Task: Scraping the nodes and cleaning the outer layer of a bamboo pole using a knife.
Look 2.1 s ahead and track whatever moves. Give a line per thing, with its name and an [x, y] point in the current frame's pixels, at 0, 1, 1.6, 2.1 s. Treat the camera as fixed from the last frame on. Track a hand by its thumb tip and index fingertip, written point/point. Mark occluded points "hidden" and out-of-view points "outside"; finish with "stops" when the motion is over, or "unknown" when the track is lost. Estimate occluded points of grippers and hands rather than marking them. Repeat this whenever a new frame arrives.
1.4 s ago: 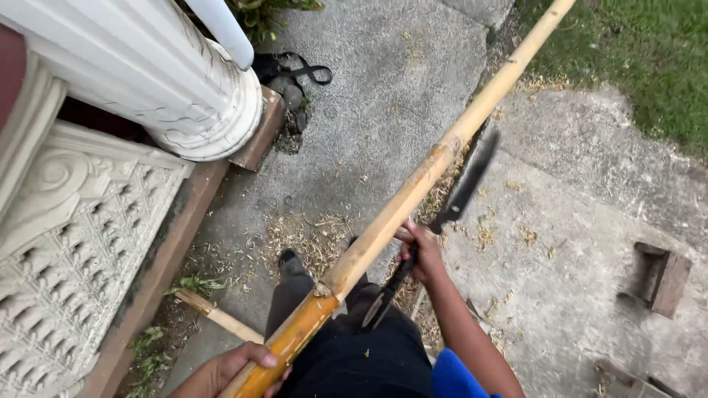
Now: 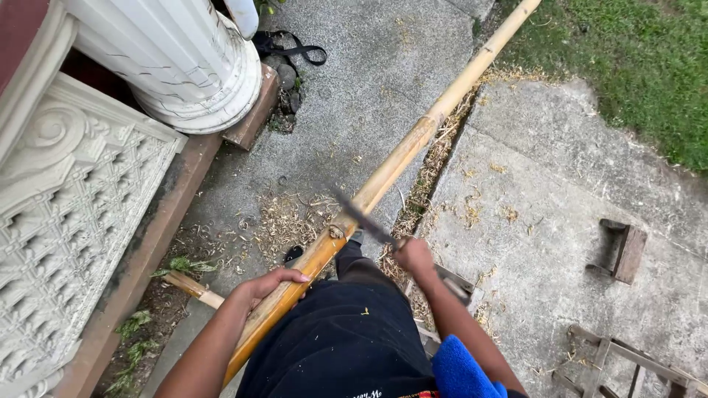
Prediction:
long yellow bamboo pole: [378, 186] [382, 177] [387, 171] [387, 166]
long dark-bladed knife: [382, 234] [420, 197] [412, 211] [443, 170]
left hand: [304, 279]/[302, 295] [289, 292]/[294, 302] [289, 292]/[290, 299] [283, 295]/[285, 302]
right hand: [397, 245]/[401, 251] [421, 223]/[425, 232] [428, 207]/[432, 217] [443, 192]/[448, 204]

